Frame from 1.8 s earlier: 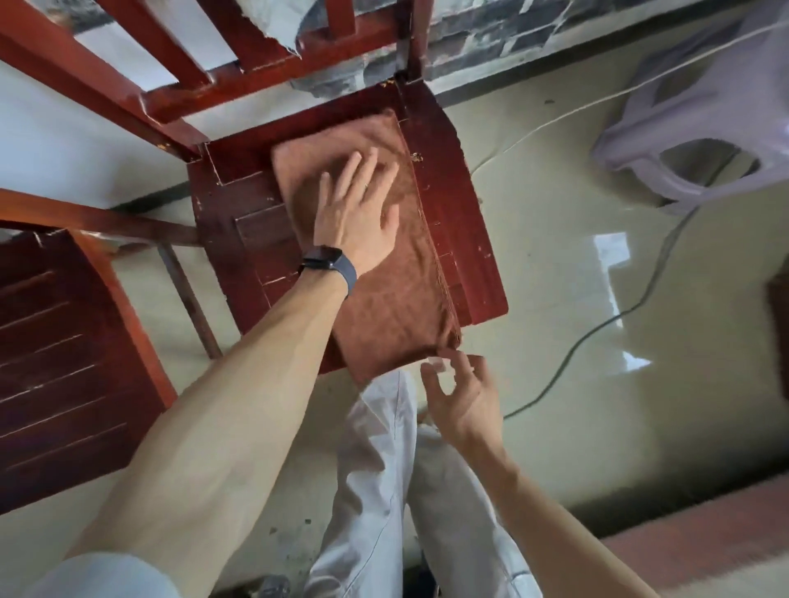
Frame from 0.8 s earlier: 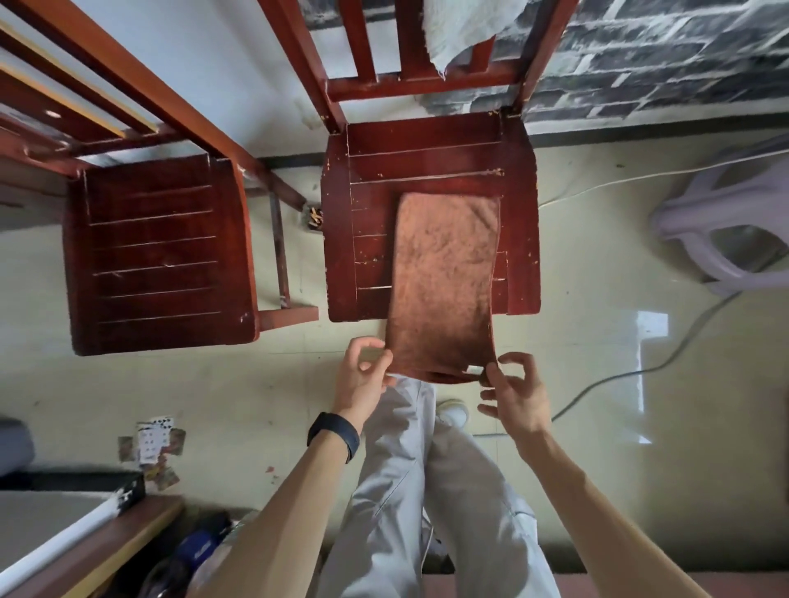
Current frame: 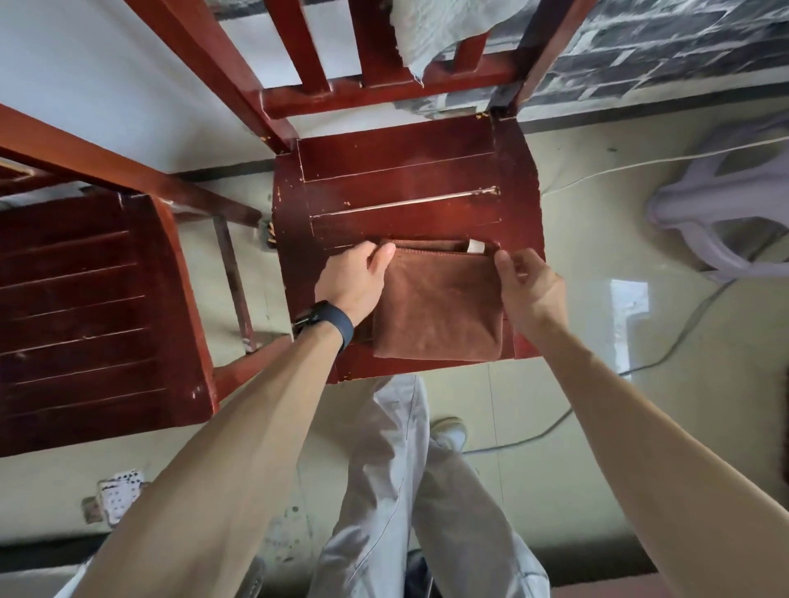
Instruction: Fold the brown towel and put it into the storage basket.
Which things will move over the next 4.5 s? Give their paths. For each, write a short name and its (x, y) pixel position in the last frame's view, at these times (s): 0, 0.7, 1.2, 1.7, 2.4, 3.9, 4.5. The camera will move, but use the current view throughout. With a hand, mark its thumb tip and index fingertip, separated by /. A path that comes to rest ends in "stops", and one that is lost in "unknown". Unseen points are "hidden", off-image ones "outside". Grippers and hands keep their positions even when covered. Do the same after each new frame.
left hand: (388, 241)/(377, 262) (377, 237)/(363, 242) (416, 302)/(410, 254) (386, 284)/(353, 262) (394, 289)/(389, 275) unknown
right hand: (504, 251)/(503, 268) (491, 234)/(503, 254) (455, 289)/(478, 247) (491, 290)/(517, 274) (494, 313)/(501, 284) unknown

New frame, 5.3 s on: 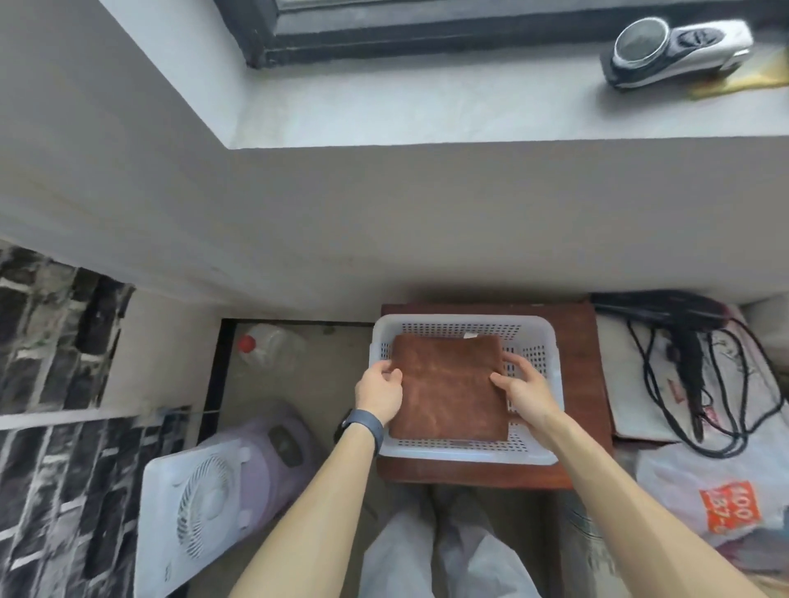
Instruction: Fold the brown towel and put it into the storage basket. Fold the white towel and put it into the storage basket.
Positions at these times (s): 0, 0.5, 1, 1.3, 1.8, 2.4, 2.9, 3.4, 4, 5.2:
brown towel: (449, 387) (445, 382) (440, 373) (438, 377) (424, 407) hidden hidden hidden hidden hidden
left hand: (397, 370)/(391, 362) (429, 401)/(424, 360) (424, 406)/(408, 344) (426, 403)/(411, 344) (343, 466)/(315, 424) outside unknown
right hand: (493, 372)/(494, 353) (465, 395)/(473, 363) (449, 397)/(467, 348) (447, 392)/(464, 346) (399, 469)/(381, 451) outside unknown

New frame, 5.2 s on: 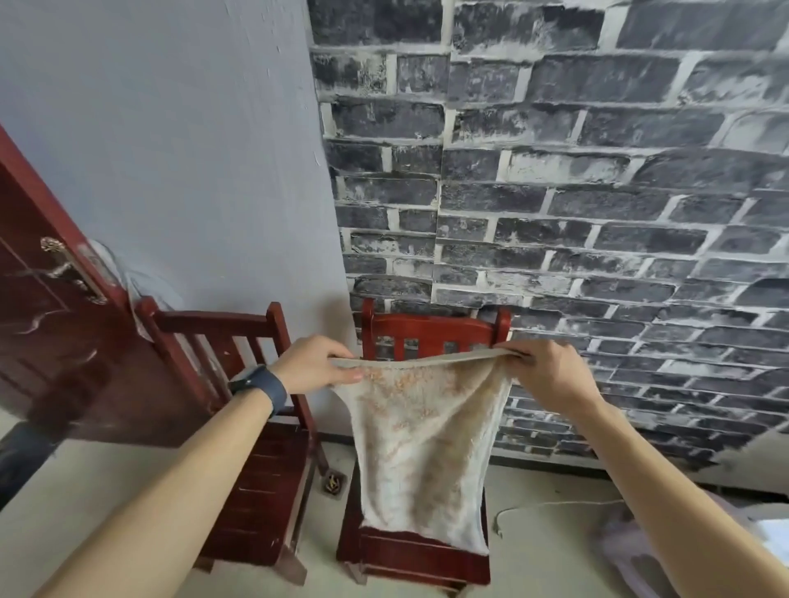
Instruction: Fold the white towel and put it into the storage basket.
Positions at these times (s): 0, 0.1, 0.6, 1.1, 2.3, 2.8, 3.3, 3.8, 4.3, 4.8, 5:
white towel with orange pattern: (425, 441) (421, 450) (427, 442) (475, 446) (487, 501) (470, 441) (439, 455) (453, 486) (451, 453) (443, 554) (440, 565)
left hand: (364, 374)/(356, 364) (346, 375)/(344, 369) (451, 347)/(459, 340) (459, 390)/(467, 380) (476, 470)/(454, 424) (385, 375)/(382, 371) (362, 391)/(358, 389) (368, 440)/(369, 425) (374, 429)/(366, 426) (363, 528)/(358, 525) (360, 511)/(355, 513)
right hand: (505, 355)/(494, 342) (510, 363)/(499, 352) (441, 369)/(441, 353) (497, 313)/(495, 320) (527, 442)/(530, 450) (594, 388)/(597, 392) (550, 424)/(554, 414) (548, 425)/(544, 415) (561, 431)/(545, 418) (549, 535)/(543, 537) (534, 523)/(531, 523)

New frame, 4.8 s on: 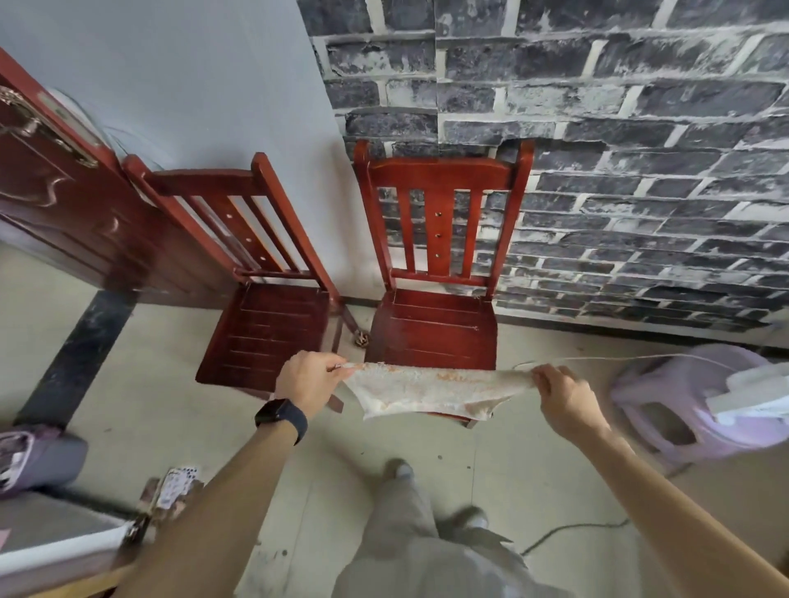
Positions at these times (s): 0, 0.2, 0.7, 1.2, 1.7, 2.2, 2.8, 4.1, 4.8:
white towel with orange pattern: (432, 390) (431, 398) (427, 346) (430, 341) (431, 344) (428, 337) (432, 343) (416, 362) (411, 341)
left hand: (352, 366)/(348, 364) (354, 354)/(352, 356) (380, 299)/(376, 309) (383, 333)/(378, 328) (379, 380)/(375, 383) (371, 349)/(370, 350) (380, 379)/(373, 381) (353, 330)/(352, 319) (347, 298)/(338, 296)
right hand: (541, 378)/(535, 379) (529, 368)/(527, 369) (492, 315)/(489, 319) (484, 354)/(493, 349) (479, 400)/(488, 404) (490, 360)/(487, 363) (476, 401)/(487, 401) (502, 359)/(509, 340) (501, 317)/(504, 315)

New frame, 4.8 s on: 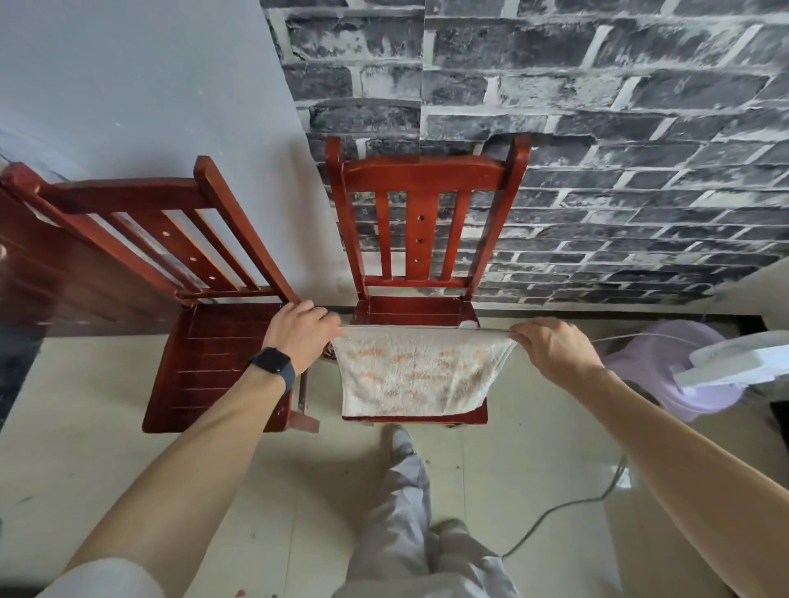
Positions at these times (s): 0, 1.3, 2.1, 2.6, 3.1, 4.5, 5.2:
white towel with orange pattern: (419, 370) (410, 385) (410, 380) (409, 376) (409, 377) (427, 358) (429, 360)
left hand: (338, 328)/(326, 326) (357, 406)/(351, 404) (362, 347)/(358, 349) (376, 357)/(377, 347) (386, 347)/(387, 348) (433, 341)/(448, 333) (406, 403)/(404, 409)
right hand: (515, 333)/(515, 330) (470, 413)/(470, 412) (465, 360)/(464, 366) (446, 364)/(454, 355) (436, 352)/(436, 352) (433, 412)/(452, 391) (452, 415)/(455, 414)

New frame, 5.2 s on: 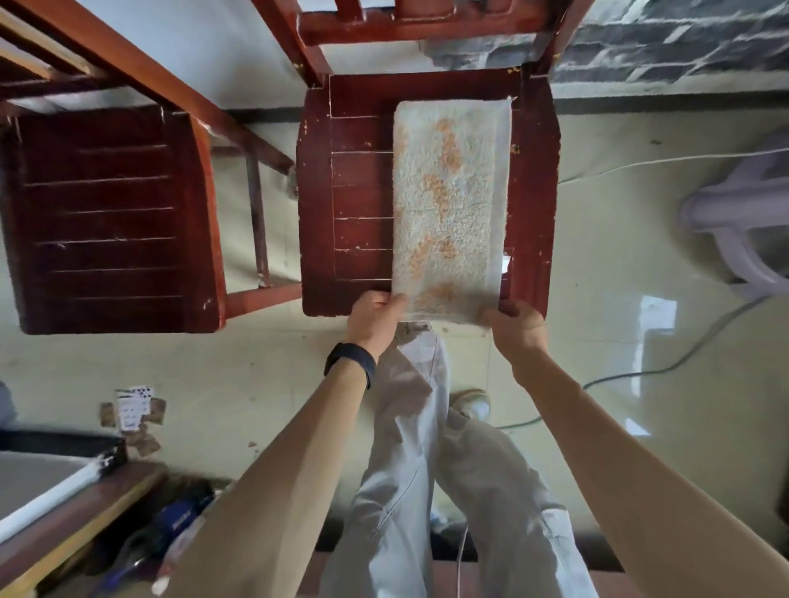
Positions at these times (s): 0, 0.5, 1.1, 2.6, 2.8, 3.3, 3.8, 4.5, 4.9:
white towel with orange pattern: (450, 212) (442, 279) (443, 231) (442, 224) (442, 223) (440, 228) (444, 233) hidden hidden
left hand: (406, 293)/(402, 302) (390, 348)/(384, 341) (398, 193)/(393, 216) (427, 237)/(415, 187) (427, 235)/(415, 187) (403, 214)/(388, 213) (408, 220)/(398, 213) unknown
right hand: (486, 311)/(490, 305) (492, 364)/(499, 355) (499, 198)/(499, 208) (448, 224)/(473, 185) (451, 220)/(490, 184) (479, 215)/(503, 216) (481, 238)/(494, 231) unknown

